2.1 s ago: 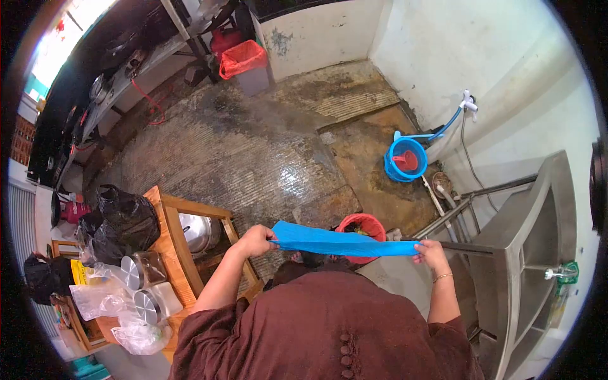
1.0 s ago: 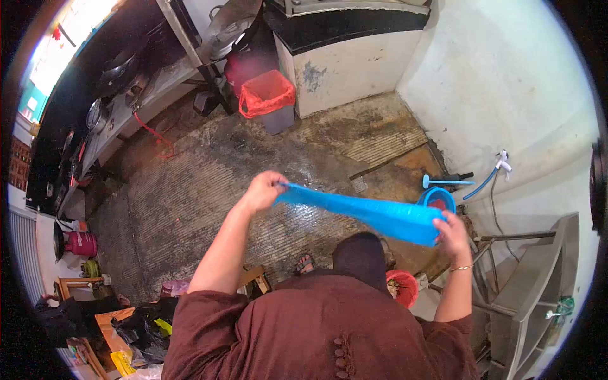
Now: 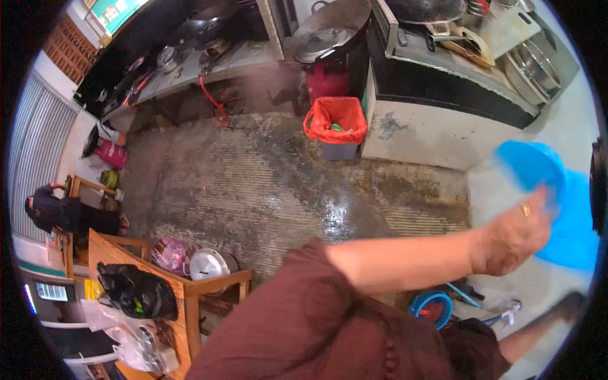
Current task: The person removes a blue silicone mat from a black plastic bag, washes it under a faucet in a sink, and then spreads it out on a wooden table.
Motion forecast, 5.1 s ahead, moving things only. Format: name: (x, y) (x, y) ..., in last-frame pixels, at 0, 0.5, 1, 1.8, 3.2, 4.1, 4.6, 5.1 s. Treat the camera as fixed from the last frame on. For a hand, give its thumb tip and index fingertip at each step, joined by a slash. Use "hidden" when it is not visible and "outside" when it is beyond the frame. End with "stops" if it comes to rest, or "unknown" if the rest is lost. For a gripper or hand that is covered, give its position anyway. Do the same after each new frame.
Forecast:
blue silicone mat: (562, 204) (427, 275) (457, 263) (456, 265) (173, 139) (161, 111) (170, 166) (134, 180)
left hand: (526, 239)/(533, 234) (408, 228)/(405, 228) (437, 248)/(443, 243) (425, 247)/(430, 240) (118, 147)/(122, 149) (141, 161)/(140, 169) (138, 168)/(141, 175) (131, 170)/(133, 170)
right hand: (570, 277)/(575, 270) (473, 294)/(474, 292) (480, 300)/(481, 297) (466, 307)/(468, 302) (262, 66)/(255, 73) (179, 72)/(171, 78) (186, 128)/(190, 129) (144, 171)/(140, 168)

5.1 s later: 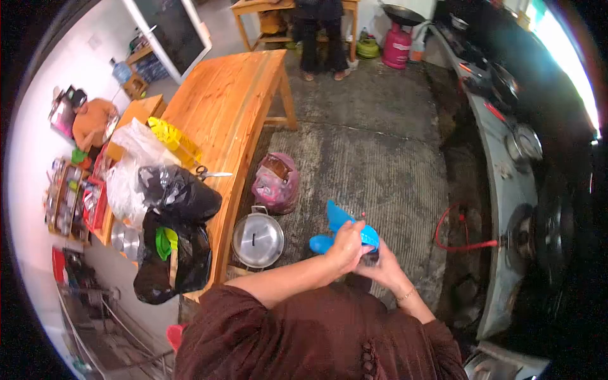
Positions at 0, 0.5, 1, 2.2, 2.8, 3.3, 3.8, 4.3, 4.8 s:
blue silicone mat: (344, 226) (334, 182) (304, 126) (212, 23) (215, 42) (196, 16) (208, 93) stops
left hand: (361, 219)/(363, 221) (285, 170)/(299, 165) (222, 130)/(231, 127) (144, 38)/(149, 37) (159, 38)/(158, 44) (149, 42)/(150, 43) (159, 121)/(150, 128) (167, 125)/(163, 133) (167, 127)/(166, 132)
right hand: (356, 262)/(367, 232) (381, 187)/(378, 183) (376, 94)/(369, 94) outside outside/(227, 3) outside/(200, 4) (197, 91)/(190, 93) (204, 65)/(206, 63) (203, 67)/(204, 65)

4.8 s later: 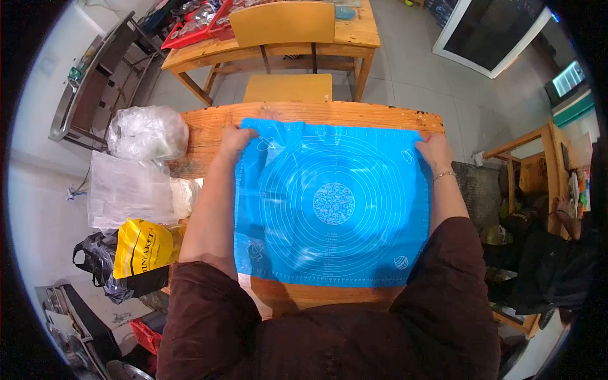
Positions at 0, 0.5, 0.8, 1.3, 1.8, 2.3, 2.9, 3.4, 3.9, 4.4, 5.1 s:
blue silicone mat: (333, 203) (328, 192) (325, 184) (327, 183) (327, 183) (328, 182) (327, 182) (330, 175) (327, 170) stops
left hand: (255, 133)/(252, 132) (238, 118)/(233, 111) (235, 114)/(231, 114) (261, 119)/(244, 105) (294, 137)/(282, 114) (261, 124)/(245, 109) (244, 112)/(237, 113) (239, 92)/(233, 96) (233, 103)/(219, 102) (235, 125)/(226, 136) (251, 107)/(246, 107)
right hand: (422, 142)/(429, 140) (419, 123)/(420, 123) (410, 115)/(413, 113) (423, 118)/(426, 117) (411, 110)/(418, 112) (418, 112)/(422, 111) (418, 113)/(422, 114) (431, 106)/(432, 109) (419, 103)/(425, 106) (425, 185)/(434, 180) (420, 196)/(433, 188)

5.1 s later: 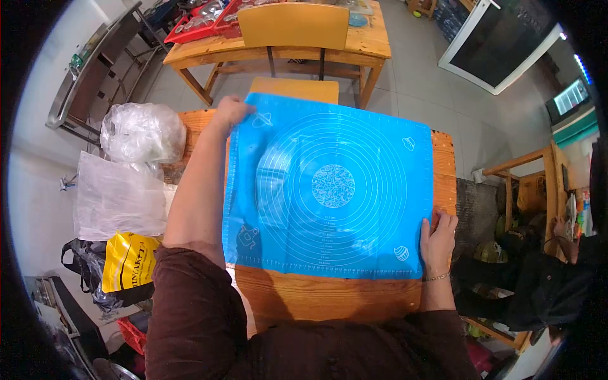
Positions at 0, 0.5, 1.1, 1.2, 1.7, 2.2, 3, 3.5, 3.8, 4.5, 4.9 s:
left hand: (256, 113)/(250, 112) (269, 121)/(249, 102) (237, 241)/(218, 231) (238, 248)/(221, 240) (223, 241)/(220, 251) (222, 246)/(217, 254) (283, 192)/(271, 168) (294, 149)/(293, 128) (270, 141)/(263, 120) (280, 235)/(260, 210) (270, 270)/(245, 244)
right hand: (428, 218)/(441, 211) (427, 219)/(443, 208) (415, 231)/(431, 217) (423, 242)/(439, 233) (413, 269)/(421, 273) (419, 269)/(430, 262) (384, 188)/(398, 167) (297, 170)/(303, 142) (414, 135)/(435, 126) (417, 247)/(441, 231) (382, 286)/(402, 263)

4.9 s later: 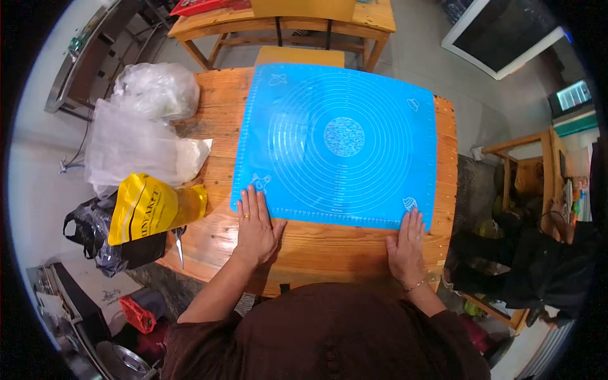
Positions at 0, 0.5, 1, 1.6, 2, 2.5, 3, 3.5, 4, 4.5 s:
black plastic bag of utensils: (84, 224) (84, 224) (84, 224) (84, 224) (84, 224) (84, 224) (84, 224) (84, 224) (92, 232) (72, 246)
left hand: (283, 218)/(258, 191) (281, 223)/(260, 193) (213, 324)/(208, 310) (196, 347)/(196, 346) unknown
right hand: (390, 235)/(409, 212) (331, 221)/(350, 191) (241, 200)/(251, 169) (234, 312)/(240, 308) (250, 302)/(253, 291) (214, 295)/(215, 283) (222, 280)/(231, 261) (225, 281)/(230, 260) (212, 289)/(218, 275) (64, 270)/(67, 268)

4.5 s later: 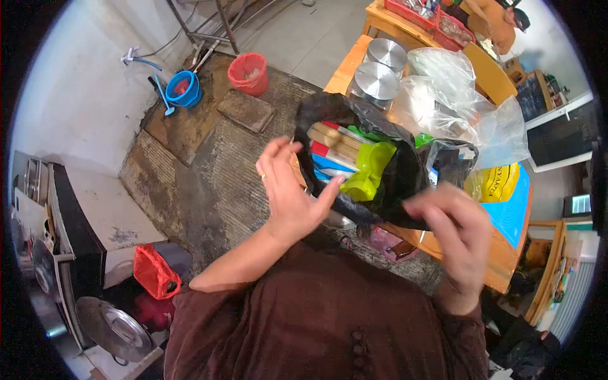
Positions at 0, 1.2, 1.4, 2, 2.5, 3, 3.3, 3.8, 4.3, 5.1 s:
black plastic bag of utensils: (356, 160) (343, 159) (342, 158) (340, 155) (339, 151) (343, 149) (339, 149) (332, 148) (348, 153) (350, 164)
left hand: (335, 178)/(310, 146) (286, 186)/(281, 153) (285, 188)/(278, 153) (295, 166)/(290, 141) (277, 159)/(264, 156) (286, 155)/(271, 157) (279, 158)/(263, 160) (275, 159)/(260, 162) (258, 124)/(263, 119) (307, 154)/(315, 153)
right hand: (431, 210)/(421, 206) (329, 174)/(328, 161) (331, 184)/(333, 172) (353, 139)/(347, 144) (321, 167)/(325, 164) (304, 161)/(306, 163) (310, 159)/(309, 159) (308, 160)/(316, 160) (318, 150)/(317, 147) (328, 164)/(332, 163)

